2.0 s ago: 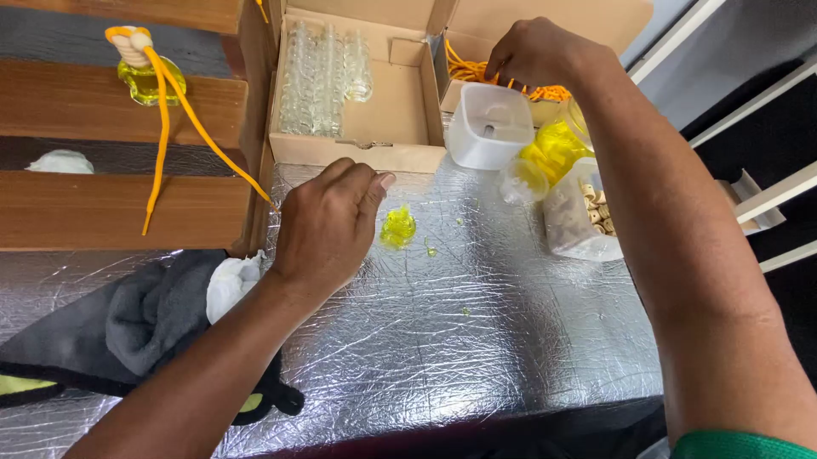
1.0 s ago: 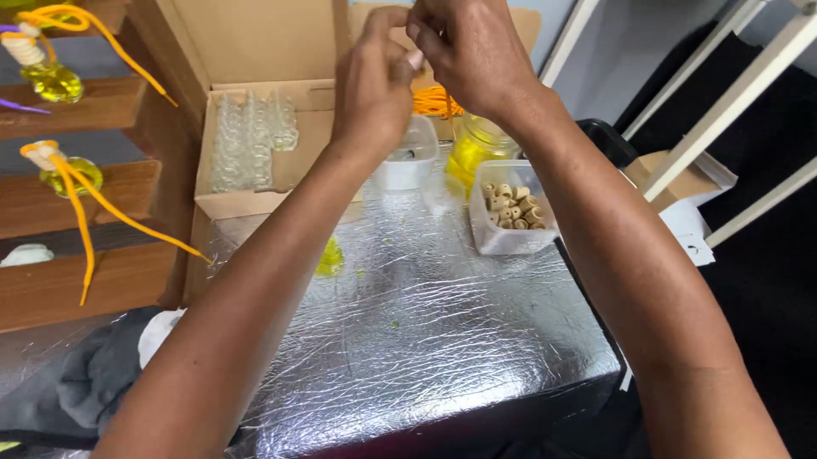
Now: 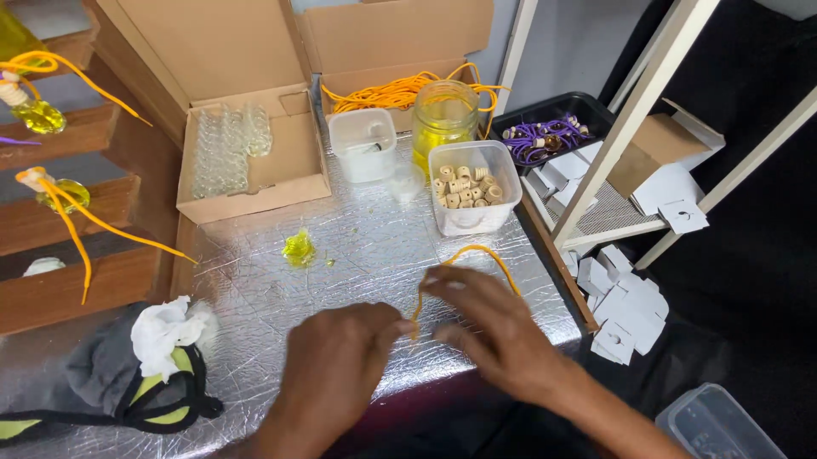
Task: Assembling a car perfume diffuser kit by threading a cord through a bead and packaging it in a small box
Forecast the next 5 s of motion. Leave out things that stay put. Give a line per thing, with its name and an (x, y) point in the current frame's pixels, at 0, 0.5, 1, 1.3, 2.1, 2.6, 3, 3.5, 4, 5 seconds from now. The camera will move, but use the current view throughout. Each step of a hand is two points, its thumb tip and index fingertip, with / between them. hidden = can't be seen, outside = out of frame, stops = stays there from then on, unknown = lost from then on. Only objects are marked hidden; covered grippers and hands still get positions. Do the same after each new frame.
orange cord: (467, 250) (457, 286) (451, 273) (463, 249) (444, 245) (435, 243) (432, 243) (436, 243) (438, 243) (430, 248)
wooden bottle cap: hidden hidden hidden hidden (349, 291) (358, 300) (361, 301) (362, 302) (360, 303) (372, 303)
left hand: (407, 322)/(400, 339) (418, 189)/(407, 202) (451, 186)/(467, 173) (465, 167)/(485, 155) (339, 295)/(353, 283) (343, 296)/(367, 296) (349, 298)/(369, 296) (350, 298)/(370, 298) (358, 302)/(369, 294) (382, 316)/(369, 289)
right hand: (434, 331)/(423, 290) (478, 269)/(461, 267) (475, 282)/(462, 284) (456, 294)/(459, 297) (390, 294)/(381, 287) (386, 298)/(379, 294) (380, 300)/(378, 299) (376, 299)/(376, 301) (369, 301)/(361, 292) (382, 303)/(376, 298)

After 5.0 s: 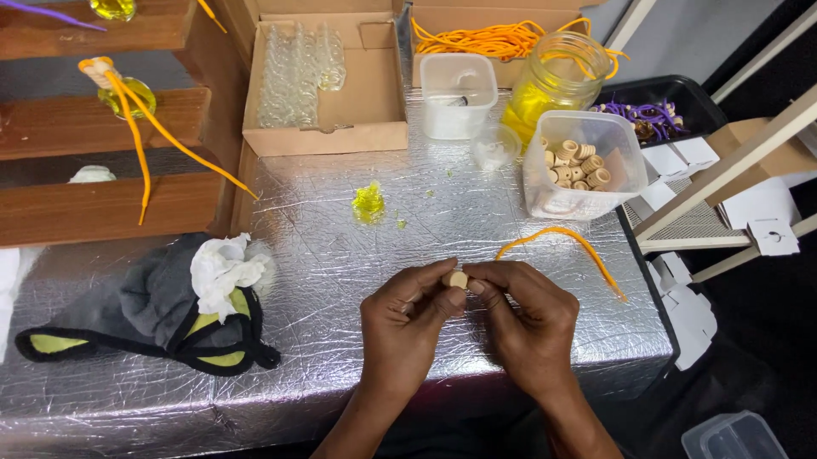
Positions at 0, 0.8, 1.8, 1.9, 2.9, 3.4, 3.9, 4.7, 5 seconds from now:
orange cord: (544, 231) (544, 233) (545, 233) (546, 232) (460, 202) (488, 184) (418, 221) (442, 221) (427, 224)
wooden bottle cap: (457, 279) (455, 281) (450, 283) (444, 286) (526, 160) (535, 137) (428, 177) (456, 153) (448, 175)
left hand: (463, 294)/(453, 263) (444, 296)/(451, 251) (429, 290)/(439, 286) (419, 293)/(426, 289) (348, 301)/(346, 292) (397, 313)/(401, 314) (424, 205)/(466, 189) (433, 243)/(463, 249) (401, 224)/(390, 168)
right hand: (473, 282)/(466, 276) (461, 294)/(455, 266) (451, 295)/(448, 272) (445, 296)/(443, 279) (516, 167)/(527, 164) (534, 141)/(537, 142) (415, 183)/(435, 189) (451, 150)/(458, 151) (445, 180)/(453, 177)

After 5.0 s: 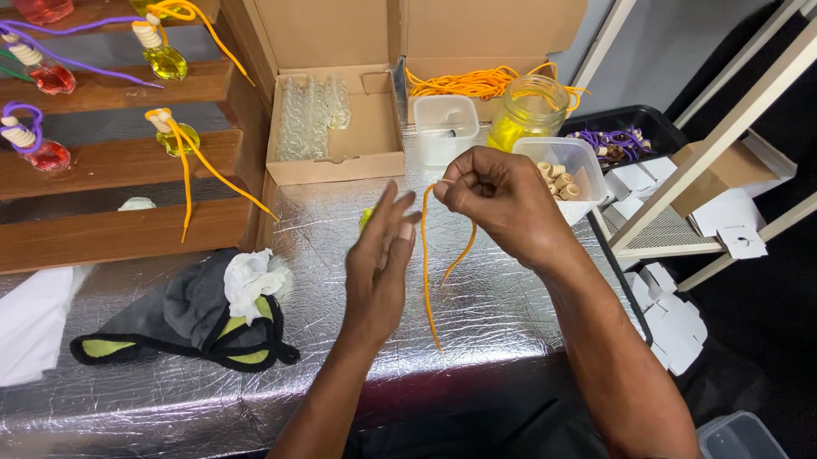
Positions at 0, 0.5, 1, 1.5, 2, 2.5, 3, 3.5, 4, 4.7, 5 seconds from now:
orange cord: (426, 229) (407, 264) (393, 260) (397, 268) (474, 276) (453, 320) (426, 291) (430, 240) (428, 257) (431, 262) (422, 265)
wooden bottle cap: (442, 189) (418, 206) (397, 203) (348, 228) (406, 252) (462, 297) (435, 252) (422, 198) (423, 214) stops
small glass bottle of yellow perfume: (366, 221) (366, 221) (366, 221) (366, 221) (366, 221) (366, 221) (371, 214) (395, 217) (401, 227) stops
left hand: (405, 228)/(394, 186) (426, 214)/(423, 180) (408, 208)/(395, 186) (363, 231)/(337, 217) (418, 260)/(408, 239) (463, 298)/(438, 236) (381, 221)/(362, 214) (410, 232)/(402, 198) (409, 242)/(410, 203) (414, 246)/(414, 208) (417, 245)/(414, 206)
right hand: (439, 193)/(446, 191) (425, 207)/(424, 196) (410, 216)/(407, 190) (422, 295)/(414, 306) (535, 295)/(526, 285) (463, 308)/(447, 281) (440, 260)/(420, 238) (422, 206)/(412, 189) (419, 216)/(420, 208) (425, 217)/(424, 213) (424, 222)/(419, 206)

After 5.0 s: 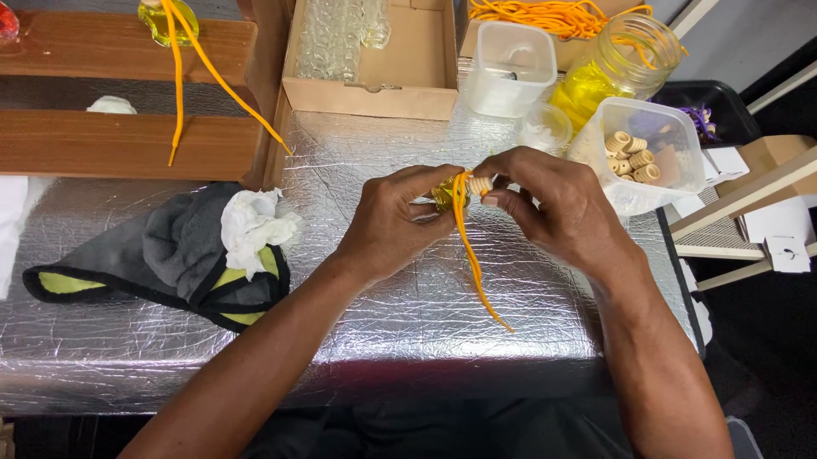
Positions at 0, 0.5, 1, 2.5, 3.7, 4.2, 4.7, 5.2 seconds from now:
orange cord: (467, 245) (455, 227) (460, 193) (454, 193) (474, 171) (498, 148) (465, 167) (448, 170)
wooden bottle cap: (479, 186) (479, 189) (476, 190) (471, 192) (430, 155) (411, 145) (384, 132) (372, 131)
small glass bottle of yellow perfume: (446, 195) (447, 196) (448, 199) (447, 201) (406, 169) (392, 159) (363, 147) (349, 148)
left hand: (461, 218)/(465, 169) (459, 217)/(464, 171) (459, 218)/(467, 176) (454, 210)/(465, 176) (428, 177)/(412, 151) (416, 168)/(410, 145) (389, 132)/(396, 139) (380, 135)/(377, 125)
right hand: (478, 192)/(476, 170) (477, 189)/(482, 177) (479, 184)/(479, 188) (470, 180)/(486, 199) (511, 172)/(520, 192) (579, 136)/(577, 182) (513, 186)/(512, 209) (505, 198)/(511, 231)

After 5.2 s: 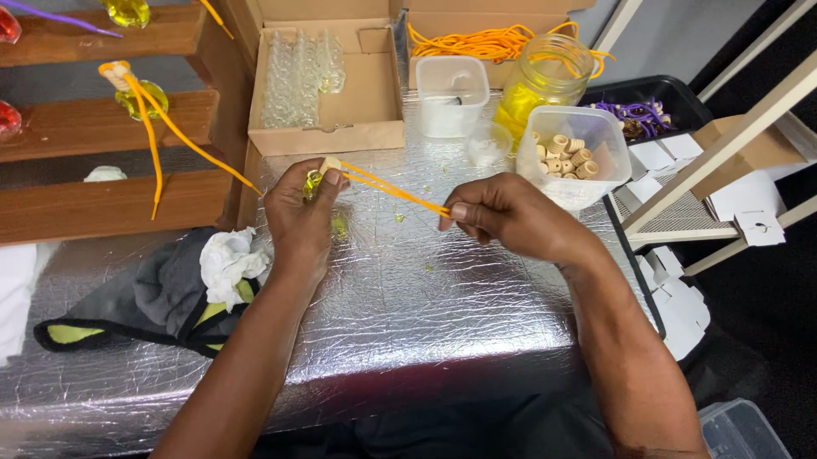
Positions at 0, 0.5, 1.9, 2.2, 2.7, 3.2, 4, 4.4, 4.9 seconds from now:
orange cord: (398, 193) (396, 200) (417, 192) (426, 186) (436, 185) (437, 207) (424, 225) (418, 216) (389, 178)
wooden bottle cap: (331, 167) (365, 182) hidden hidden hidden hidden hidden hidden (370, 192)
small glass bottle of yellow perfume: (314, 184) (364, 205) (376, 215) stops
left hand: (338, 169)/(336, 161) (364, 190)/(362, 178) (416, 200)/(421, 198) (420, 200)/(426, 194) (433, 190)/(440, 186) (437, 196)/(450, 182) (410, 203)/(426, 201) (401, 186)/(408, 187) (549, 158)/(545, 168)
right hand: (448, 211)/(459, 239) (428, 211)/(414, 199) (426, 196)/(426, 177) (445, 176)/(433, 167) (446, 179)/(445, 153) (440, 178)/(442, 185) (411, 220)/(417, 209) (415, 200)/(412, 194) (424, 209)/(426, 221)

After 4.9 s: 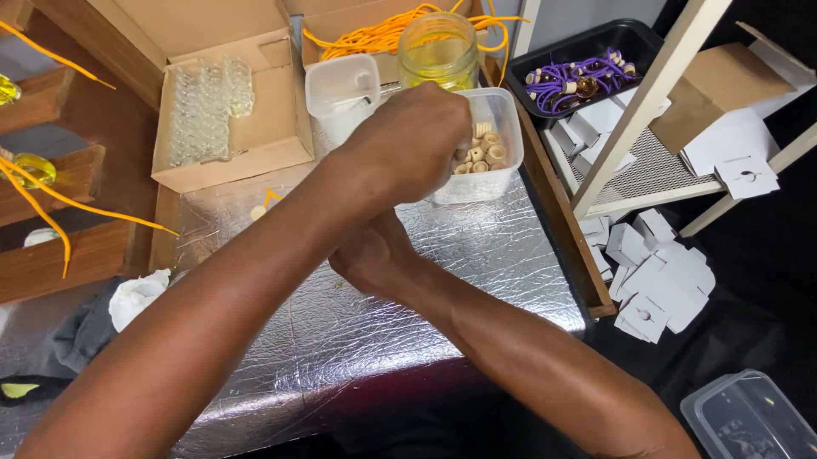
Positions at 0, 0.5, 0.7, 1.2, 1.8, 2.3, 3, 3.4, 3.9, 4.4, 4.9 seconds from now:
orange cord: (272, 198) (274, 198) (271, 198) (270, 193) (307, 217) (263, 216) (262, 248) (272, 249) (262, 250) (273, 249) (277, 250)
small wooden bead: hidden hidden hidden hidden hidden (250, 251) (267, 302) stops
left hand: (433, 148)/(428, 161) (441, 157)/(454, 151) (439, 174)/(451, 157) (423, 173)/(428, 177) (411, 148)/(441, 168) (261, 262)/(253, 241) (272, 309)/(265, 292) stops
right hand: (318, 222)/(324, 234) (319, 228)/(326, 241) (319, 227)/(328, 241) (331, 217)/(338, 231) (323, 204)/(322, 205) (285, 238)/(277, 242) (262, 303)/(251, 295) (269, 306)/(255, 302) (267, 297)/(254, 309) (284, 293)/(269, 306) (294, 297)/(277, 309)

